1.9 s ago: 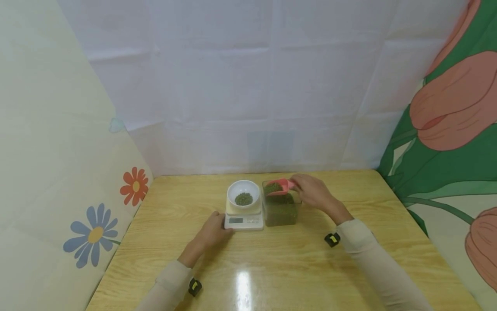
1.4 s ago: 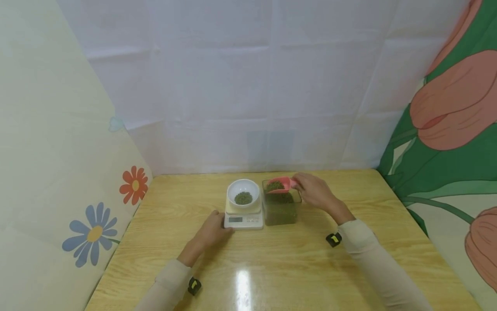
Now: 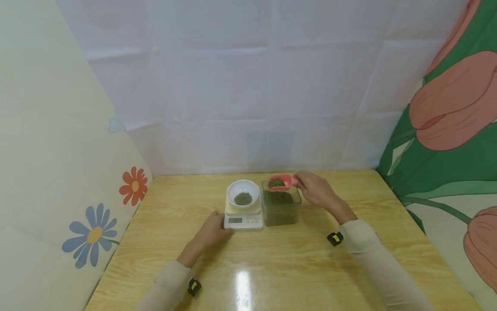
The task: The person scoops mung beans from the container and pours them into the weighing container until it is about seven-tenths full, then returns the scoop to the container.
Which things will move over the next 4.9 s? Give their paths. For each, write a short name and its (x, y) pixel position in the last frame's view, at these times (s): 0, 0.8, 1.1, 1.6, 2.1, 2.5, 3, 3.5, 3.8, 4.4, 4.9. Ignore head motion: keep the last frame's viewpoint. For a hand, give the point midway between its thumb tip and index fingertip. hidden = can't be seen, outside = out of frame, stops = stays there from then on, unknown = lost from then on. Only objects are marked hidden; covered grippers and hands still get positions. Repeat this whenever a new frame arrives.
pink plastic scoop: (282, 182) (279, 180) (277, 179) (273, 179) (270, 178) (265, 179) (261, 179) stops
right hand: (296, 183) (293, 181) (291, 181) (287, 180) (283, 180) (279, 180) (275, 180) stops

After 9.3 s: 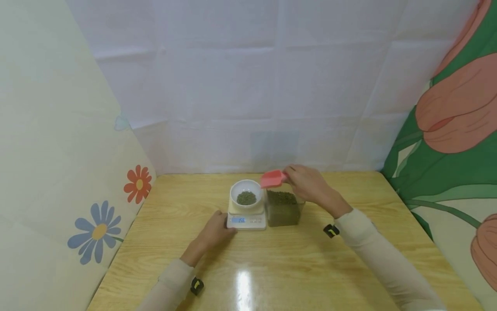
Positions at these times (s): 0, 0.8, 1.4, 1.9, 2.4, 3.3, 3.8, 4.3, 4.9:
pink plastic scoop: (273, 179) (287, 180) (290, 185) (290, 189) (290, 190) (286, 192) (284, 193) stops
right hand: (286, 180) (301, 181) (304, 186) (303, 189) (304, 189) (298, 190) (296, 191) stops

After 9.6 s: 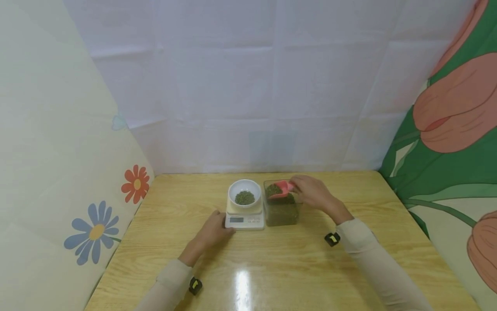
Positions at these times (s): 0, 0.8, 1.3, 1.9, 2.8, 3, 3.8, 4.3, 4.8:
pink plastic scoop: (281, 189) (282, 187) (283, 185) (282, 184) (276, 180) (274, 180) (269, 179) (266, 180) (264, 180)
right hand: (292, 190) (296, 188) (297, 187) (297, 185) (290, 181) (288, 181) (282, 181) (279, 181) (277, 182)

